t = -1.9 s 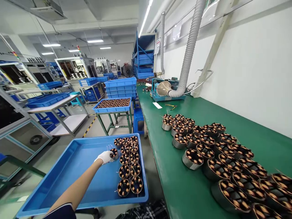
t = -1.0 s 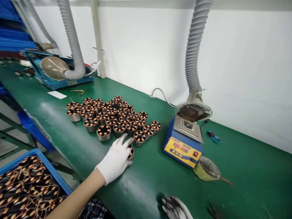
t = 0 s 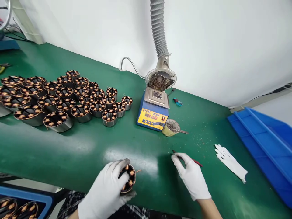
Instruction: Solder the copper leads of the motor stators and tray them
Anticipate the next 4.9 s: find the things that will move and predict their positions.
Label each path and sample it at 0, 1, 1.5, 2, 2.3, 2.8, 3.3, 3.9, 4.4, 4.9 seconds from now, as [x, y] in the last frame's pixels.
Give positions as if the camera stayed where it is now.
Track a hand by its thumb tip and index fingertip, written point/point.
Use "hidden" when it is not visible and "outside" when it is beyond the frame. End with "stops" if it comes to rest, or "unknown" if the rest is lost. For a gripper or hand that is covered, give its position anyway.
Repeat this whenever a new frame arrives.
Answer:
copper-wound motor stator: [126, 179] [124, 205] [121, 181] [127, 208] [128, 205] [138, 205] [136, 192] [137, 177] [138, 174] [139, 175]
red-handled cutting pliers: [184, 163] [159, 191] [158, 195] [158, 198] [157, 198] [163, 194] [191, 166] [186, 164] stops
left hand: [126, 185]/[130, 172] [118, 218]/[129, 189] [130, 208]/[143, 195] [134, 200]/[145, 191] [138, 201]/[139, 189] [145, 196]/[149, 187] [142, 180]/[145, 171] [131, 151]/[132, 151] [139, 158]/[137, 151] [137, 174]/[134, 153]
right hand: [174, 154]/[174, 156] [155, 192]/[146, 179] unknown

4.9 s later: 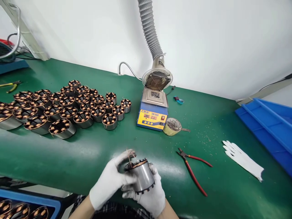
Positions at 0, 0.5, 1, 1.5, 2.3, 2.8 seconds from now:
copper-wound motor stator: [141, 176] [134, 181] [130, 176] [130, 177] stops
left hand: [137, 175]/[134, 155] [132, 160]/[129, 158] [126, 149]/[128, 151] [125, 152]/[124, 157] [132, 163]/[128, 146] [127, 153]/[126, 146]

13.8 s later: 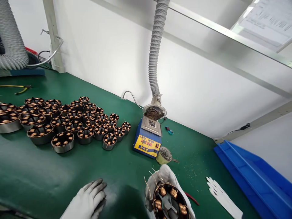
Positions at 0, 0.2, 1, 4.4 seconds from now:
copper-wound motor stator: hidden [164, 190] [151, 181] hidden
copper-wound motor stator: [63, 142] [63, 142] [63, 142] [100, 191]
left hand: [104, 197]/[106, 196] [106, 198]/[106, 196] [101, 198]/[105, 194] [97, 210]/[100, 193]

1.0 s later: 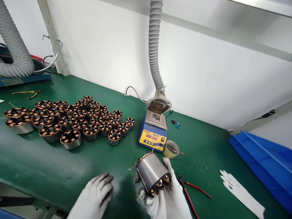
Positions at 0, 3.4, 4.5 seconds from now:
copper-wound motor stator: [71, 139] [107, 184] [122, 202]
left hand: [109, 190]/[113, 187] [106, 201]/[108, 185] outside/[126, 197]
right hand: [161, 158]/[142, 171] [129, 186]/[126, 177] [184, 185]/[192, 179]

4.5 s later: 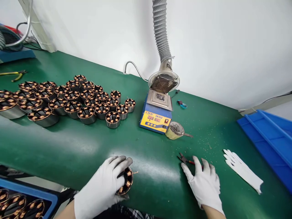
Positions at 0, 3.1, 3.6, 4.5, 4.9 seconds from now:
copper-wound motor stator: [123, 181] [143, 190] [138, 185] [144, 182] [144, 183]
red-handled cutting pliers: [193, 166] [198, 169] stops
right hand: [186, 163]/[195, 158] [154, 189]/[136, 170] [143, 177]/[131, 169] [153, 169]/[135, 169] [151, 170]/[134, 170]

